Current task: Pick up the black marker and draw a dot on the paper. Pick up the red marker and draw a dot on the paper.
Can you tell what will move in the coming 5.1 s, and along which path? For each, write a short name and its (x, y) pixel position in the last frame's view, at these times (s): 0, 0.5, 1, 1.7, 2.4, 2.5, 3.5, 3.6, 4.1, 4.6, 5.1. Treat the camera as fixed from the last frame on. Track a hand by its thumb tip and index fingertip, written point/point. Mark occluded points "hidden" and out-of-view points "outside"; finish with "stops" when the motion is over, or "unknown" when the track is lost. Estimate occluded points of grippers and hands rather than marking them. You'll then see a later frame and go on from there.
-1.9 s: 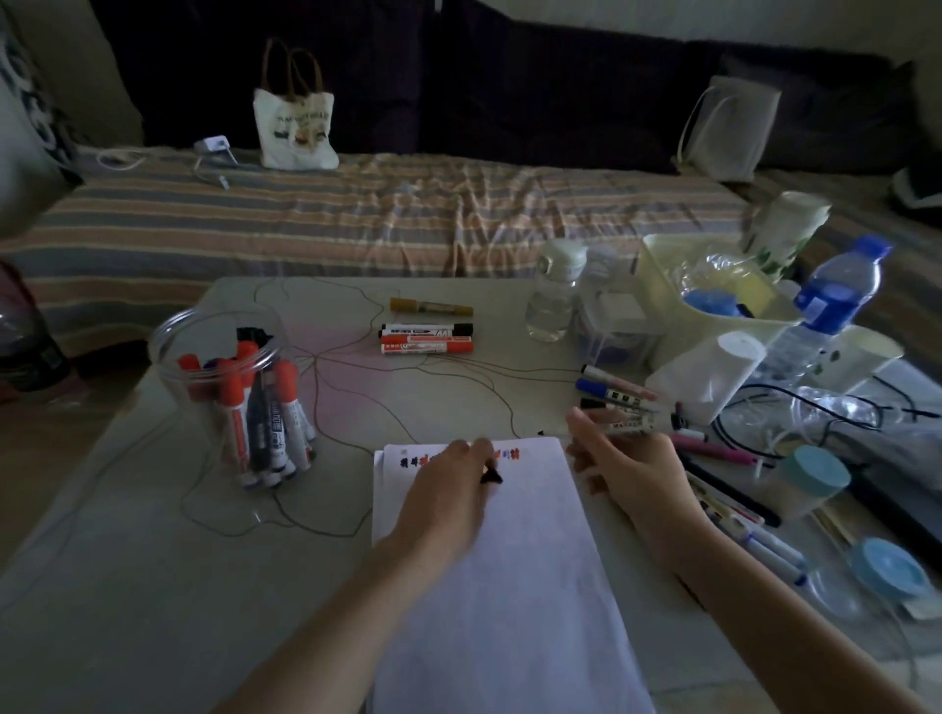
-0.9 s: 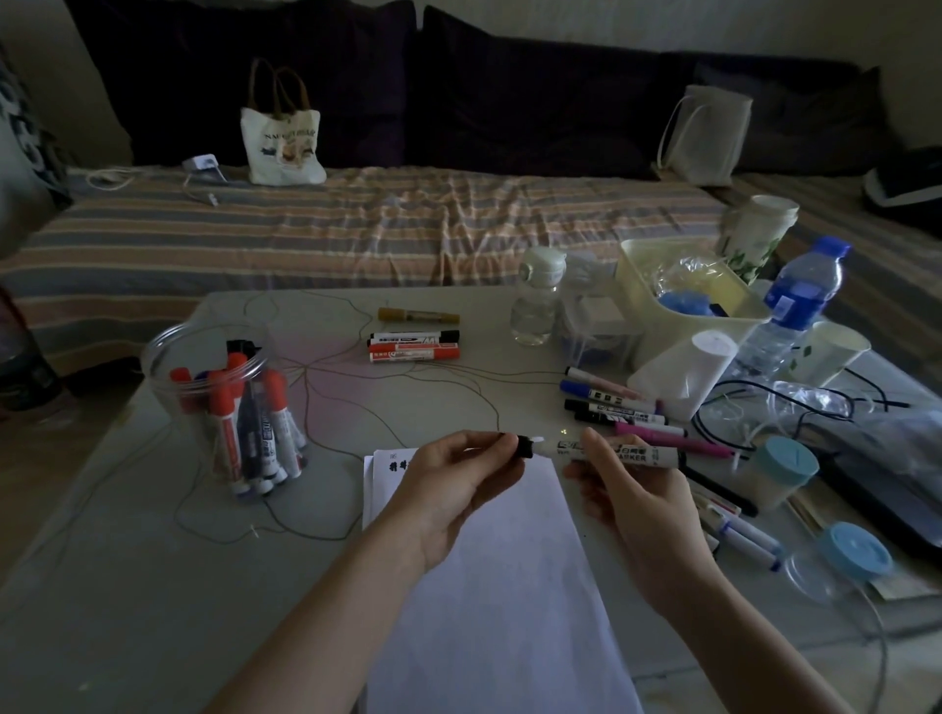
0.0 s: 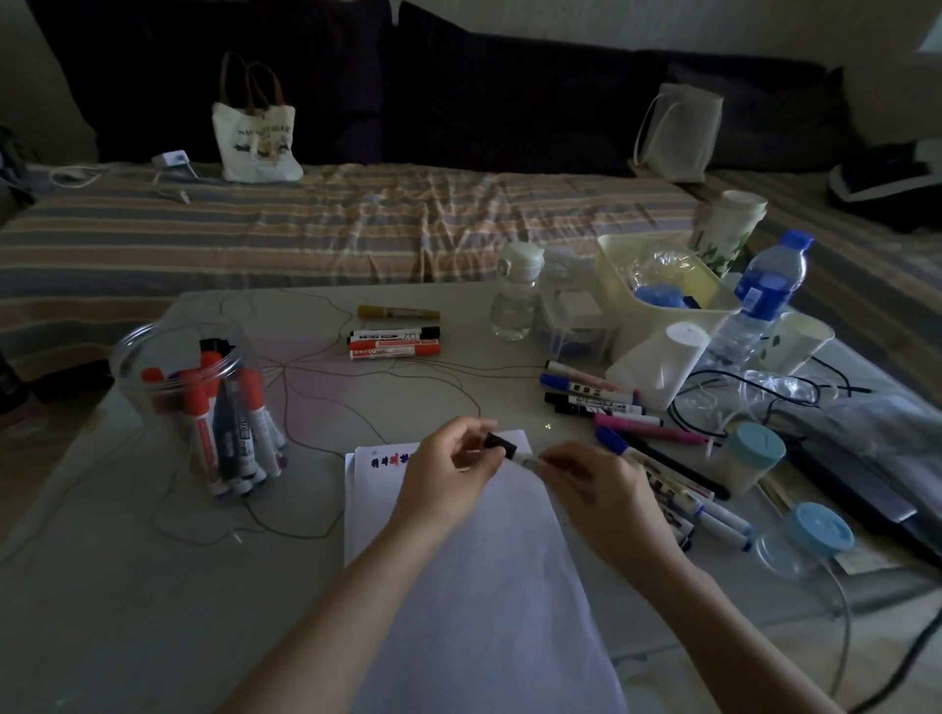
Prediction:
white marker with black cap: (542, 468) (608, 410) (626, 440) stops
red marker with red label: (395, 352) (395, 352) (384, 347) (481, 419) (498, 446) (500, 444) (561, 399) (543, 399) (533, 411) stops
left hand: (500, 449)/(498, 423) (431, 454)/(422, 422) (391, 443)/(371, 421) (428, 421)/(438, 428) (466, 407)/(489, 408) (470, 408)/(492, 409) (490, 490)/(491, 454) (487, 490)/(490, 456) (485, 495)/(493, 456) stops
right hand: (543, 470)/(540, 461) (609, 428)/(610, 400) (406, 373)/(394, 338) (454, 434)/(460, 432) (488, 436)/(474, 466) (492, 437)/(486, 469) (529, 403)/(520, 417) (512, 406)/(507, 420) (499, 426)/(508, 431) stops

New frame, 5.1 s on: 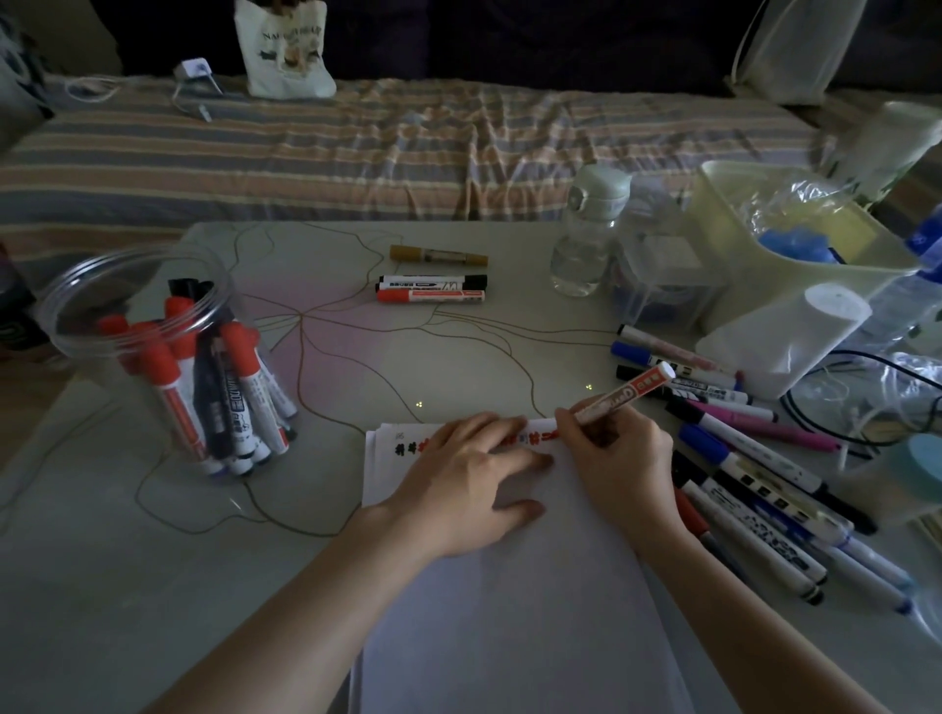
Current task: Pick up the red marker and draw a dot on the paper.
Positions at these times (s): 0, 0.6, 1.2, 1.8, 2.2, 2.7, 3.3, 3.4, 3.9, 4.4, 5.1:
red marker with red label: (617, 397) (612, 397) (671, 408) (604, 434) (591, 447) (311, 314) (97, 306) (166, 373) (146, 342) stops
white marker with red cap: (430, 296) (430, 296) (430, 296) (430, 296) (430, 296) (430, 296) (430, 296) (430, 296) (430, 296) (430, 337) (499, 449)
left hand: (542, 505)/(547, 452) (540, 495)/(548, 442) (474, 391)/(471, 376) (491, 430)/(492, 426) (503, 425)/(492, 416) (176, 258)/(137, 220) (1, 222)/outside (81, 254)/(28, 234) (412, 394)/(397, 345) (413, 386)/(405, 352) (453, 385)/(474, 382)
right hand: (563, 411)/(569, 420) (563, 413)/(567, 424) (652, 383)/(614, 398) (588, 433)/(580, 458) (566, 450)/(554, 469) (334, 419)/(343, 419) (328, 349)/(309, 336) (368, 357)/(347, 345) (492, 339)/(476, 301) (424, 334)/(441, 313) (473, 429)/(468, 473)

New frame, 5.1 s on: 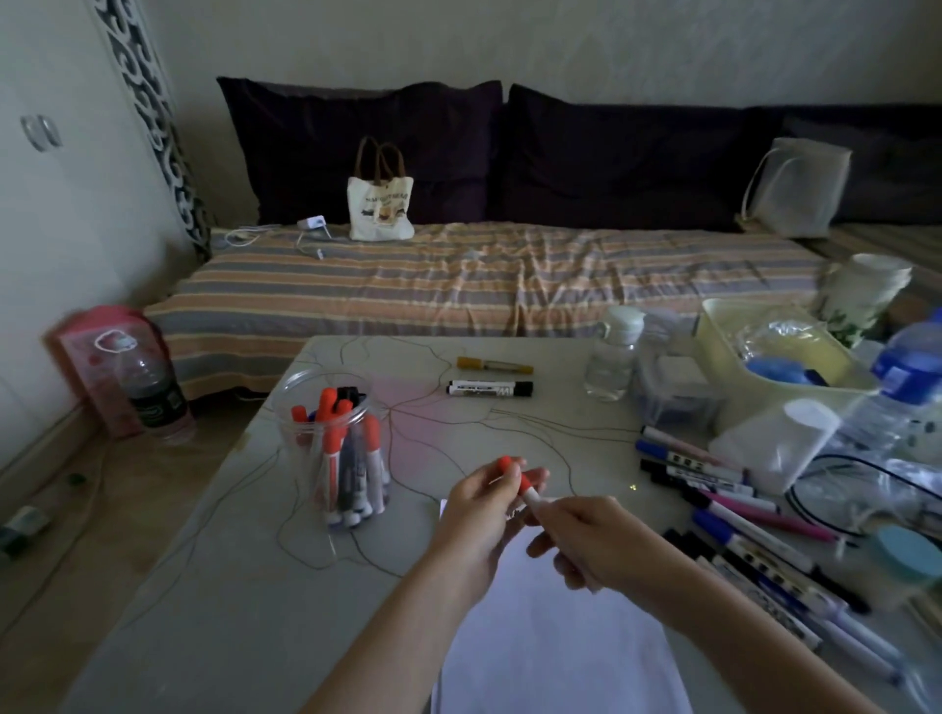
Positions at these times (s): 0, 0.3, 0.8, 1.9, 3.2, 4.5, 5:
white marker with red cap: (545, 514) (567, 514) (642, 513) (643, 489) (639, 493) (651, 519) (638, 512)
left hand: (514, 464)/(528, 464) (535, 476)/(547, 478) (545, 497)/(546, 492) (593, 577)/(598, 527) (551, 529)/(574, 519) (578, 488)/(572, 491) (572, 481)/(565, 479)
right hand: (527, 495)/(523, 530) (556, 501)/(556, 537) (638, 529)/(605, 505) (598, 496)/(604, 502) (600, 507)/(607, 522) (635, 505)/(633, 515) (639, 493)/(622, 505)

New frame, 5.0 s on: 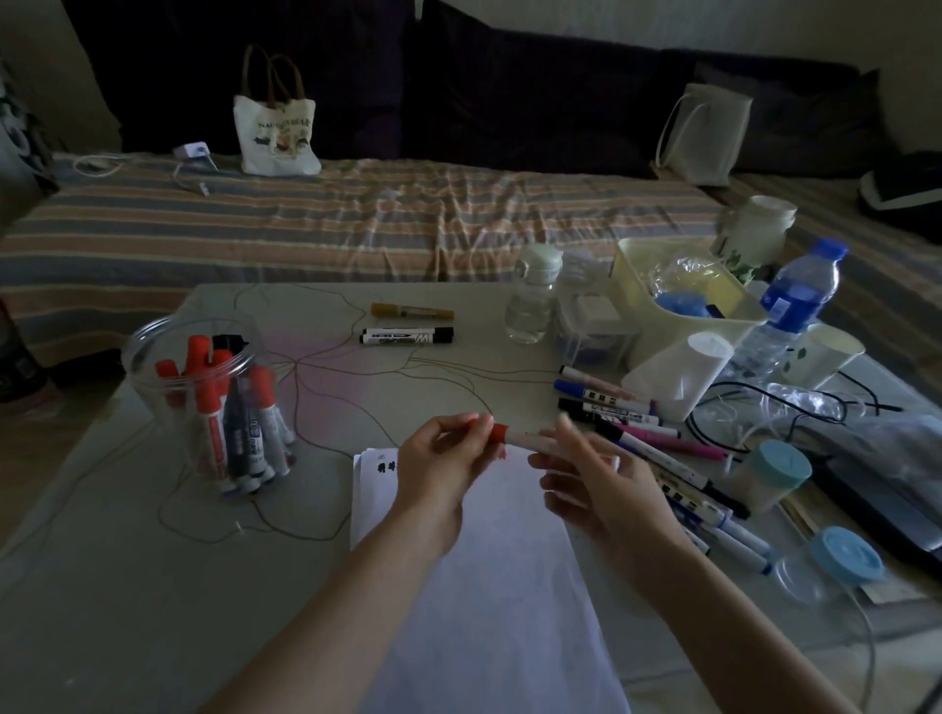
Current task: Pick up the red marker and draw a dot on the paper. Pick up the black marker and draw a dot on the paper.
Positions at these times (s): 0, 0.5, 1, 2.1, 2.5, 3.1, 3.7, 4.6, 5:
white marker with red cap: (552, 446) (651, 478) hidden (665, 503) stops
black-capped whiteboard marker with bold lettering: (408, 336) (408, 336) (408, 336) (509, 407) (517, 434) (518, 454) (548, 440) (558, 406) (563, 418)
left hand: (489, 422)/(482, 421) (507, 488)/(501, 440) (424, 458)/(403, 419) (433, 421)/(445, 434) (453, 411)/(464, 411) (483, 415)/(497, 420) (464, 442)/(464, 435) (512, 509)/(516, 458) (512, 513)/(517, 460)
right hand: (554, 428)/(538, 442) (659, 477)/(657, 465) (480, 402)/(467, 377) (496, 410)/(496, 416) (518, 423)/(500, 434) (505, 449)/(505, 480) (541, 452)/(510, 433) (519, 429)/(526, 449) (524, 431)/(528, 449)

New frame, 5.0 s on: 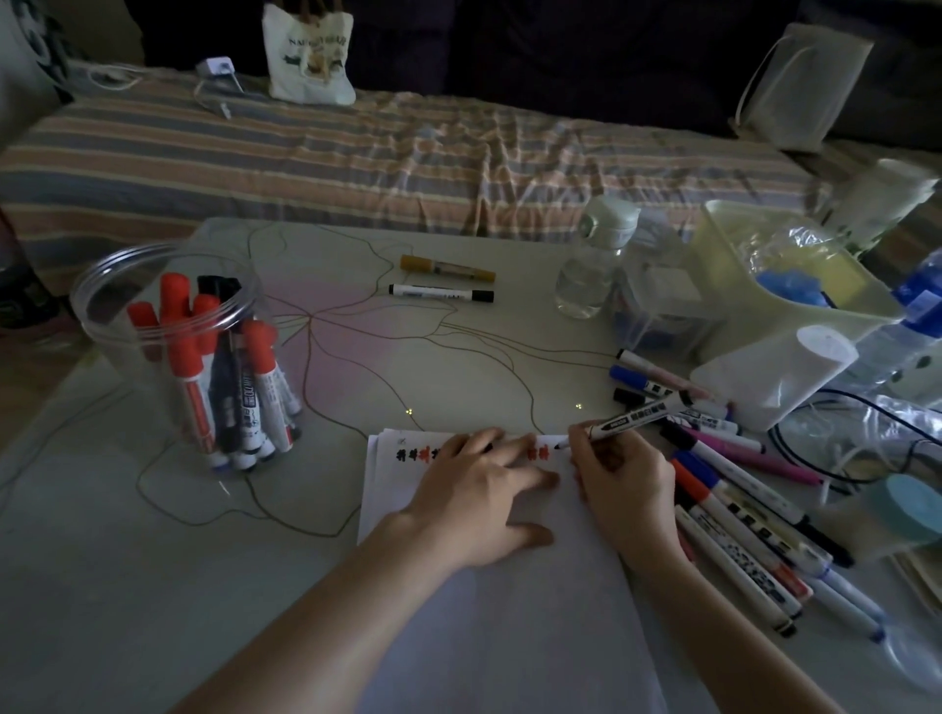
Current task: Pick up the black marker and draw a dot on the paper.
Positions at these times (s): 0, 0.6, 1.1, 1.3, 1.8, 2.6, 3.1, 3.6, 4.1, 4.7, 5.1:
black-capped whiteboard marker with bold lettering: (629, 420) (622, 420) (627, 418) (624, 422) (653, 416) (660, 464) (632, 474) (422, 433) (14, 219) (181, 329) (181, 329)
left hand: (554, 529)/(564, 463) (554, 530)/(563, 464) (554, 531)/(563, 462) (556, 531)/(565, 462) (469, 448)/(503, 435) (541, 443)/(542, 436) (539, 436)/(534, 428) (374, 411)/(344, 384) outside (411, 317)/(423, 274) (425, 421)/(412, 385)
right hand: (577, 428)/(579, 450) (571, 437)/(577, 457) (575, 437)/(581, 458) (577, 433)/(584, 460) (602, 408)/(596, 434) (632, 448)/(612, 471) (608, 463)/(598, 478) (457, 527)/(460, 511) (299, 437)/(273, 435) (486, 421)/(472, 414) (496, 352)/(485, 315)

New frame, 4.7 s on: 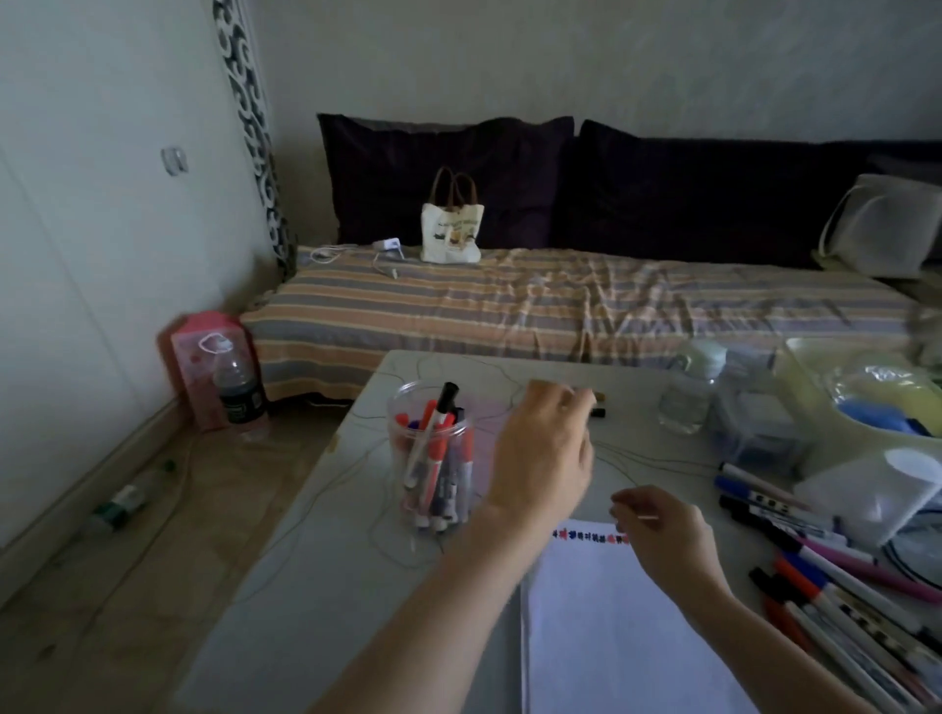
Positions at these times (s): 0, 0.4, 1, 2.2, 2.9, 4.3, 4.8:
slim white marker with black cap: (595, 412) (595, 412) (561, 440) (738, 561) (764, 563) (797, 511) (748, 518)
left hand: (576, 430)/(583, 405) (560, 508)/(547, 480) (561, 502)/(548, 481) (641, 523)/(656, 532) (655, 515)/(672, 527) (675, 588)/(668, 548) (669, 597)/(666, 556)
right hand: (618, 505)/(609, 499) (613, 457)/(602, 427) (559, 442)/(564, 423) (679, 531)/(665, 541) (713, 544)/(697, 555) (736, 498)/(724, 509) (699, 523)/(696, 540)

